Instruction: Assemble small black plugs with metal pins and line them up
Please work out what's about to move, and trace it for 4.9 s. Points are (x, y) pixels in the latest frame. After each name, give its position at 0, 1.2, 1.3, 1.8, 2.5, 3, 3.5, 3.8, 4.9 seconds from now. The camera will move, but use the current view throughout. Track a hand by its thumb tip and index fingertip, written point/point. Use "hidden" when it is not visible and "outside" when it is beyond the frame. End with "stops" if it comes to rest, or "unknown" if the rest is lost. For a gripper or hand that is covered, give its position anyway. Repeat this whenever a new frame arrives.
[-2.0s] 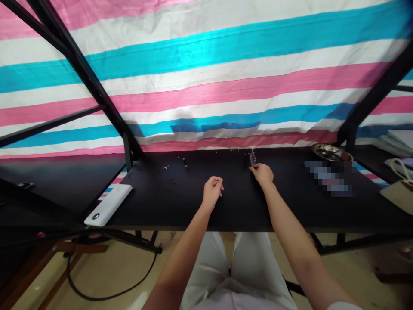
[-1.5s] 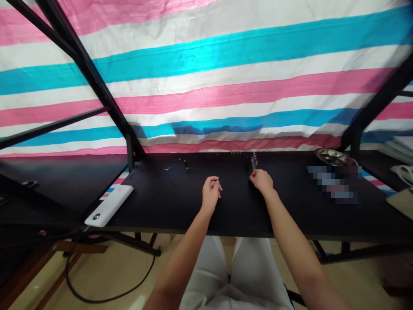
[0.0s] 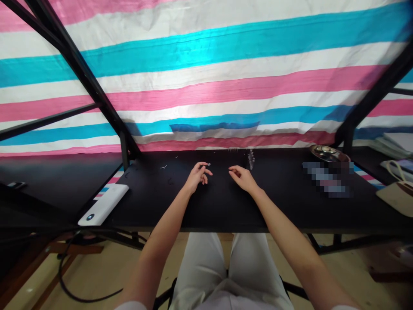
small black plug: (206, 165) (210, 170) (208, 169) (215, 176) (219, 177) (219, 178) (242, 165) (245, 164) (246, 166)
metal pin: hidden (222, 170) (224, 166) (220, 175) (221, 179) (222, 180) hidden hidden (251, 171)
left hand: (206, 166)/(207, 166) (212, 171)/(210, 169) (211, 170)/(208, 169) (218, 178)/(216, 175) (221, 180)/(219, 178) (221, 182)/(218, 176) (218, 175)/(214, 174) (216, 175)/(214, 174) (216, 177)/(215, 177)
right hand: (231, 173)/(229, 171) (227, 171)/(228, 170) (230, 168)/(231, 168) (223, 178)/(222, 177) (222, 183)/(221, 182) (222, 183)/(220, 182) (238, 170)/(240, 171) (247, 168)/(248, 171) (249, 173)/(253, 172)

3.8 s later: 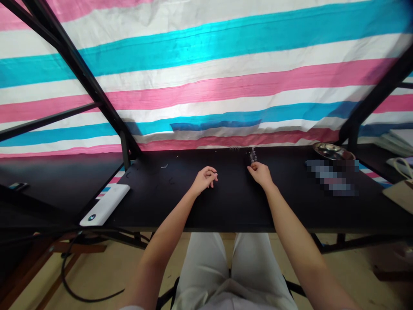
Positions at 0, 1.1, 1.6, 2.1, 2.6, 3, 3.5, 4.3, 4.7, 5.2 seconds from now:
left hand: (218, 174)/(215, 173) (218, 176)/(217, 176) (225, 184)/(224, 186) (244, 173)/(249, 162) (243, 169)/(243, 168) (241, 168)/(241, 167) (238, 165)/(238, 164) (241, 166)/(240, 158) (243, 168)/(239, 155) (243, 168)/(238, 154)
right hand: (249, 167)/(250, 170) (251, 171)/(255, 171) (254, 173)/(259, 171) (254, 173)/(258, 172) (252, 173)/(256, 171) (252, 170)/(253, 171) (247, 170)/(245, 170) (244, 171)/(243, 171) (246, 164)/(247, 163) (245, 164)/(245, 159)

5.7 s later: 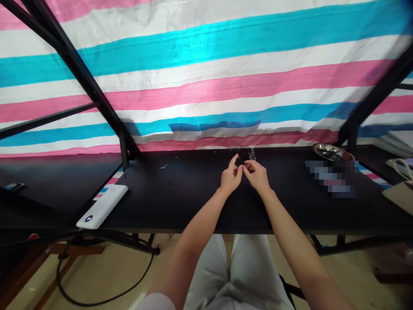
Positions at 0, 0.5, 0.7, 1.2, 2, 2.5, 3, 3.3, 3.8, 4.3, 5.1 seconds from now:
small black plug: (241, 164) (238, 163) (237, 164) (189, 151) (182, 162) stops
small black plug: hidden hidden hidden hidden hidden hidden (247, 163) (247, 163) (244, 166) (239, 168) (233, 172)
metal pin: (253, 166) (253, 166) (253, 166) (253, 166) (253, 166) (253, 166) (253, 166) (253, 167) (251, 167) (251, 167) (239, 171)
left hand: (241, 168)/(235, 154) (240, 165)/(238, 168) (241, 165)/(238, 169) (193, 153)/(191, 155) (186, 168)/(184, 168) (188, 172)/(182, 170) (234, 179)/(234, 171) (247, 172)/(249, 159) (245, 170)/(246, 168) (242, 167)/(241, 166) (239, 170)/(238, 169)
right hand: (243, 167)/(243, 164) (241, 169)/(239, 167) (241, 169)/(239, 166) (241, 169)/(238, 164) (240, 170)/(237, 166) (250, 165)/(247, 167) (260, 164)/(263, 163) (252, 169)/(256, 168) (251, 168)/(254, 167) (251, 167)/(252, 168) (240, 175)/(239, 174)

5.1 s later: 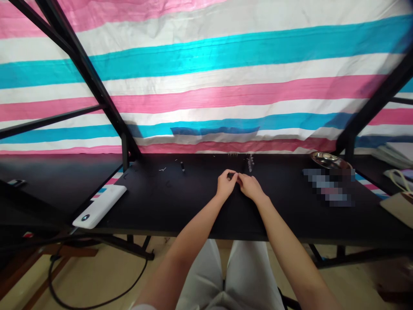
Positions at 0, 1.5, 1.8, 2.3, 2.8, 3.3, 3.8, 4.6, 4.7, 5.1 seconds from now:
small black plug: (232, 177) (231, 174) (234, 174) (238, 175) (237, 174) (239, 173) (196, 166) (186, 167) stops
left hand: (237, 174)/(236, 174) (226, 168)/(233, 172) (230, 170)/(236, 173) (233, 171)/(238, 171) (233, 171)/(238, 170) (187, 166)/(196, 167) (168, 178)/(175, 182) (175, 179)/(179, 186) stops
right hand: (238, 179)/(237, 179) (238, 178)/(233, 175) (239, 179)/(234, 174) (237, 179)/(235, 172) (237, 178)/(234, 174) (236, 175)/(237, 174) (195, 171)/(197, 172) (187, 170)/(189, 172) stops

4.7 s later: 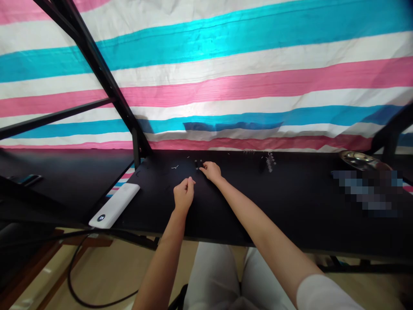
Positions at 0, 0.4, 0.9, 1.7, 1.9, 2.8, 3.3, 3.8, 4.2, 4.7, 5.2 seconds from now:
small black plug: hidden hidden (265, 164) (265, 164) (265, 164) (250, 166) (253, 167) (255, 170) (256, 170) (258, 172) (235, 173)
metal pin: (270, 169) (270, 169) (270, 169) (270, 169) (272, 170) (258, 172) (260, 172) (259, 173) (259, 172) hidden hidden
left hand: (191, 179)/(195, 186) (192, 180)/(195, 186) (191, 180)/(195, 186) (260, 178)/(264, 166) (262, 172)/(266, 161) (251, 168)/(250, 167) (251, 167)/(251, 167) (257, 171)/(256, 170) (254, 169)/(254, 168) (260, 175)/(260, 172) (190, 165)/(193, 167)
right hand: (200, 168)/(203, 171) (200, 169)/(202, 169) (206, 173)/(208, 173) (271, 175)/(274, 175) (270, 173)/(274, 171) (258, 178)/(259, 177) (260, 177)/(261, 176) (261, 177)/(262, 176) (259, 174)/(259, 174) (257, 176)/(257, 176) (232, 176)/(234, 177)

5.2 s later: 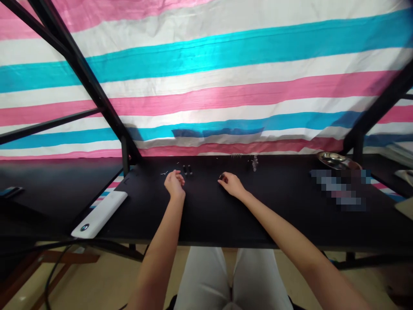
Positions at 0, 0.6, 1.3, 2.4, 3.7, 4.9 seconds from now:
small black plug: (221, 177) (195, 170) stops
small black plug: hidden hidden (247, 164) (250, 162) (223, 173) (222, 175)
metal pin: (255, 168) (255, 168) (255, 168) (255, 168) (231, 174) (228, 176)
left hand: (177, 171)/(180, 173) (179, 171)/(182, 174) (179, 171)/(182, 174) (246, 174)/(250, 161) (222, 174)/(219, 173) (225, 177)/(223, 175)
right hand: (219, 180)/(221, 181) (194, 174)/(196, 173) (213, 180)/(213, 181) (254, 170)/(256, 171) (235, 177)/(235, 178) (229, 178)/(229, 178)

